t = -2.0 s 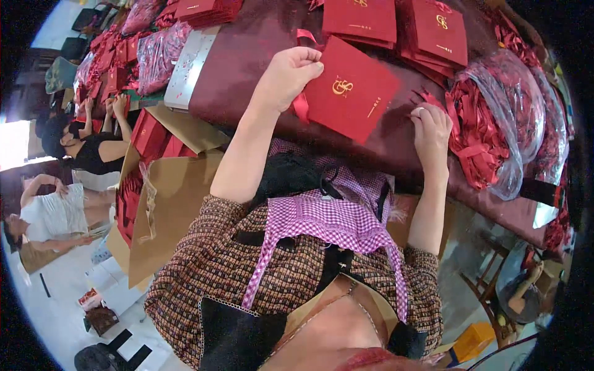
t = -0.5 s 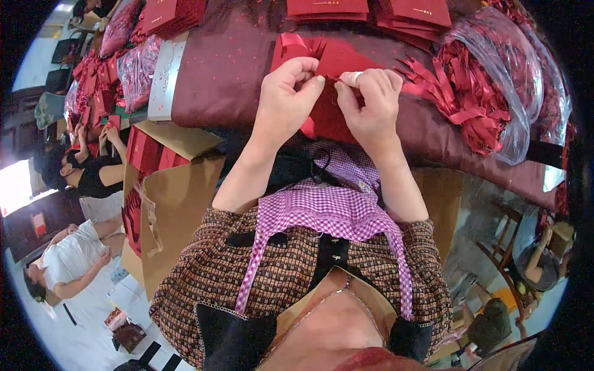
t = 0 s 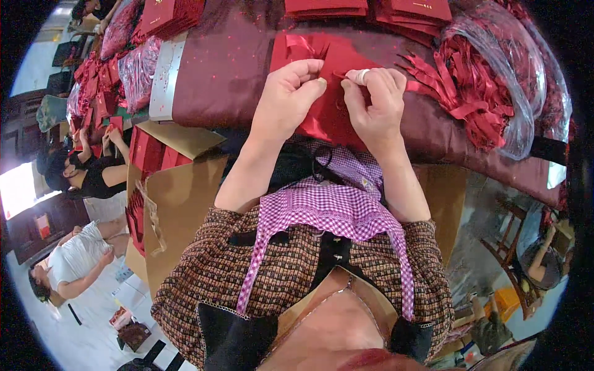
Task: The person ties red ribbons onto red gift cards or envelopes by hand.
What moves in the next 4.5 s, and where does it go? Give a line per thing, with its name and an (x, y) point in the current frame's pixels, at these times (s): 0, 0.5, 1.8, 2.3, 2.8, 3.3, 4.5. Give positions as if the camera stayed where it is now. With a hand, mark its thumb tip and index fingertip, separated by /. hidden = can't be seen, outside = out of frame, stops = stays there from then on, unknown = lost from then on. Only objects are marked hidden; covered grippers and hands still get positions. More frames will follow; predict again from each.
red paper gift bag with gold logo: (332, 100) (335, 103) (340, 109) (339, 110) (348, 111) (350, 116) (345, 113)
red satin ribbon: (415, 87) (414, 87) (418, 95) (418, 95) (428, 97) (377, 84) (359, 86)
left hand: (323, 79)/(328, 68) (326, 85)/(331, 70) (336, 85)/(336, 71) (332, 84)/(332, 72) (328, 86)/(333, 69) (331, 89)/(337, 75) (334, 86)/(341, 76)
right hand: (344, 83)/(351, 81) (352, 83)/(360, 83) (349, 87)/(355, 85) (350, 87)/(356, 89) (372, 81)/(380, 77) (377, 89)/(383, 86) (363, 89)/(369, 86)

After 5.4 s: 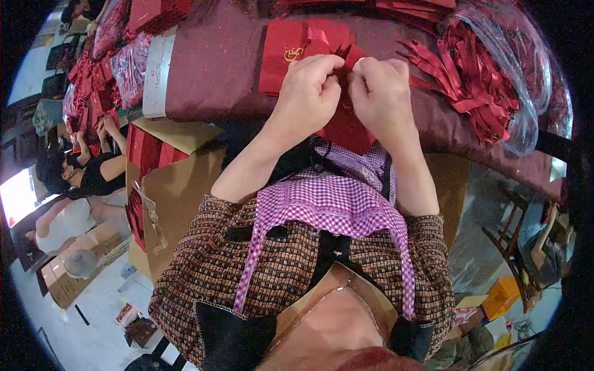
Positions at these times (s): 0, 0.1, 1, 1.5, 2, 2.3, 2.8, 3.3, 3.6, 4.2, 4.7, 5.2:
red paper gift bag with gold logo: (345, 113) (349, 111) (361, 107) (363, 107) (352, 101) (349, 100) (342, 85) (342, 68) (350, 66) (349, 61) stops
red satin ribbon: (420, 83) (422, 82) (393, 105) (392, 98) (387, 91) (379, 92) (369, 83) (387, 61) (374, 50) (350, 48) (352, 44) (358, 45)
left hand: (332, 75)/(339, 57) (335, 79)/(342, 60) (345, 68)/(351, 60) (281, 47)/(294, 28) (280, 42)/(296, 43) (313, 56)/(305, 40) (315, 58)/(306, 53) (308, 54)/(302, 46) (312, 74)/(319, 50) (314, 82)/(318, 55) (316, 86)/(322, 57) (319, 88)/(327, 62)
right hand: (354, 74)/(359, 77) (356, 75)/(362, 75) (373, 62)/(365, 48) (384, 62)/(380, 58) (377, 53)/(371, 47) (370, 51)/(364, 44) (413, 99)/(415, 86) (436, 111)/(431, 85) (412, 93)/(410, 80) (338, 89)/(340, 82) (336, 83)/(340, 79) (338, 83)/(340, 79)

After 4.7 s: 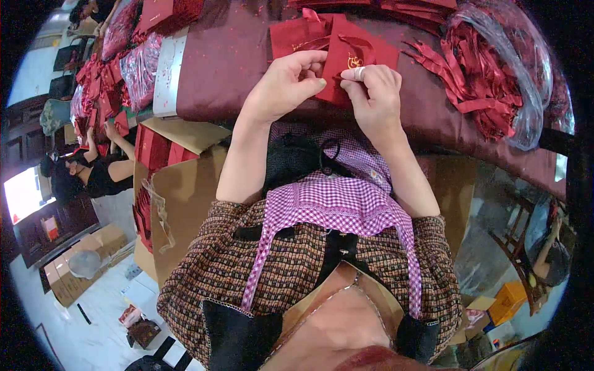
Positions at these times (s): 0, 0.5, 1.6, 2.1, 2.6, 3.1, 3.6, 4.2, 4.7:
red paper gift bag with gold logo: (358, 59) (358, 58) (352, 93) (361, 122) (366, 120) (361, 109) (343, 105) outside outside
red satin ribbon: (360, 45) (366, 44) (358, 85) (362, 128) (369, 102) (367, 78) (346, 65) outside outside
left hand: (325, 85)/(331, 57) (329, 86)/(336, 62) (334, 81)/(334, 76) (337, 94)/(340, 91) (268, 47)/(271, 42) (325, 81)/(340, 84) (298, 72)/(313, 72) outside outside
right hand: (345, 82)/(348, 78) (347, 82)/(349, 77) (359, 73)/(347, 54) (365, 90)/(360, 91) (381, 89)/(375, 88) (383, 64)/(374, 56) (395, 43)/(393, 45) outside outside

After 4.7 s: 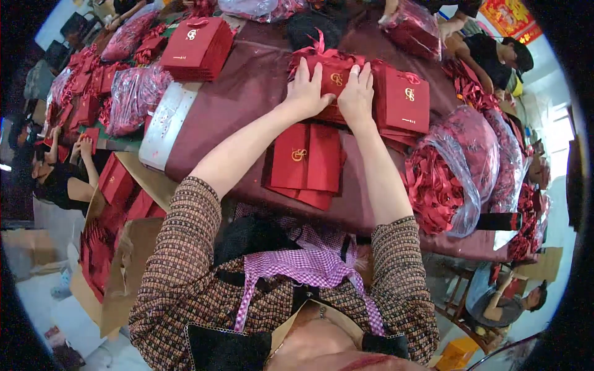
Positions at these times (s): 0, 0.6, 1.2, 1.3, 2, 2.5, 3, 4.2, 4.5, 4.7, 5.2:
red paper gift bag with gold logo: (331, 85) (333, 71) (335, 93) stops
red paper gift bag with gold logo: (306, 157) (306, 157) (301, 157) (304, 159) (313, 165) (323, 169) (313, 171) (312, 196) (315, 201) (315, 205) (320, 206)
small stack of flat red gift bags: (308, 198) (308, 198) (309, 187) (311, 188) (305, 183) (310, 187) hidden (302, 149) stops
red satin ribbon: hidden hidden hidden hidden hidden hidden (382, 155) (374, 194) (376, 195) (375, 194) (379, 201)
left hand: (329, 97)/(316, 63) (340, 88)/(325, 57) (298, 144)/(281, 135) (302, 146)/(285, 137) (283, 148)/(280, 131) (288, 145)/(282, 132) (288, 146)/(284, 140) (302, 170)/(299, 159) (304, 170)/(303, 160) (306, 169)/(308, 159) (312, 171)/(316, 166)
right hand: (342, 86)/(357, 65) (351, 74)/(360, 57) (339, 157)/(345, 139) (336, 162)/(343, 144) (331, 184)/(345, 163) (336, 183)/(349, 158) (378, 169)/(380, 164) (317, 170)/(322, 169) (319, 172)/(322, 171) (319, 169)/(321, 169) (328, 178)/(333, 175)

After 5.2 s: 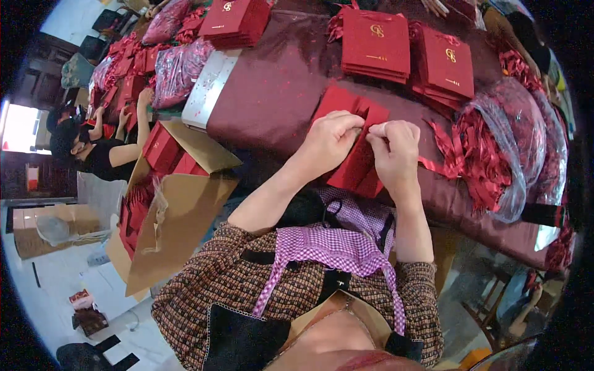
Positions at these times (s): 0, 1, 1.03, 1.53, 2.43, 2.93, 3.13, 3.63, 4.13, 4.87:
red paper gift bag with gold logo: (360, 156) (363, 160) (363, 162) (362, 149) (361, 141) (367, 135) (370, 133) (373, 130) (375, 129) (363, 163)
red satin ribbon: (427, 163) (381, 151) (381, 148) (367, 132) (392, 130) (369, 131) (366, 123) (376, 121) (381, 121) (371, 167)
left hand: (355, 129)/(360, 123) (334, 126)/(335, 120) (339, 135)/(341, 130) (335, 130)/(329, 124) (331, 124)/(327, 121) (333, 139)/(338, 127) (334, 141)/(341, 127) (338, 144)/(348, 131) (339, 146)/(347, 135) (350, 157)/(355, 152)
right hand: (372, 136)/(377, 132) (388, 120)/(387, 115) (387, 119)/(386, 115) (389, 106)/(390, 94) (424, 165)/(421, 148) (376, 161)/(378, 149) (365, 162)/(364, 147) (359, 149)/(364, 147) (361, 150)/(365, 149) (373, 157)/(369, 141)

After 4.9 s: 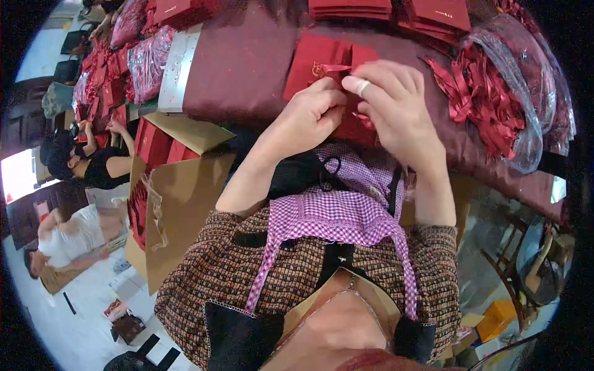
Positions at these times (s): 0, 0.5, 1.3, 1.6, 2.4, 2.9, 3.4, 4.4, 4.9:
red paper gift bag with gold logo: (355, 116) (358, 153) (350, 147) (363, 101) (339, 96) (338, 99) (335, 103) (353, 110) (349, 117)
red satin ribbon: (364, 119) (350, 141) (359, 113) (343, 93) (302, 52) (306, 54) (311, 56) hidden hidden
red satin ribbon: hidden hidden hidden hidden (434, 106) (426, 106) (425, 108) (437, 116) (398, 128)
left hand: (339, 110)/(344, 104) (328, 112)/(330, 113) (339, 110)/(346, 87) (320, 81)/(317, 78) (315, 74)/(313, 64) unknown
right hand: (364, 107)/(356, 90) (369, 126)/(368, 124) (365, 103)/(365, 102) (401, 58)/(401, 49) (369, 70)/(370, 63) (346, 78)/(349, 73) (344, 76)/(349, 75) (358, 84)/(360, 73) (363, 77)/(355, 75)

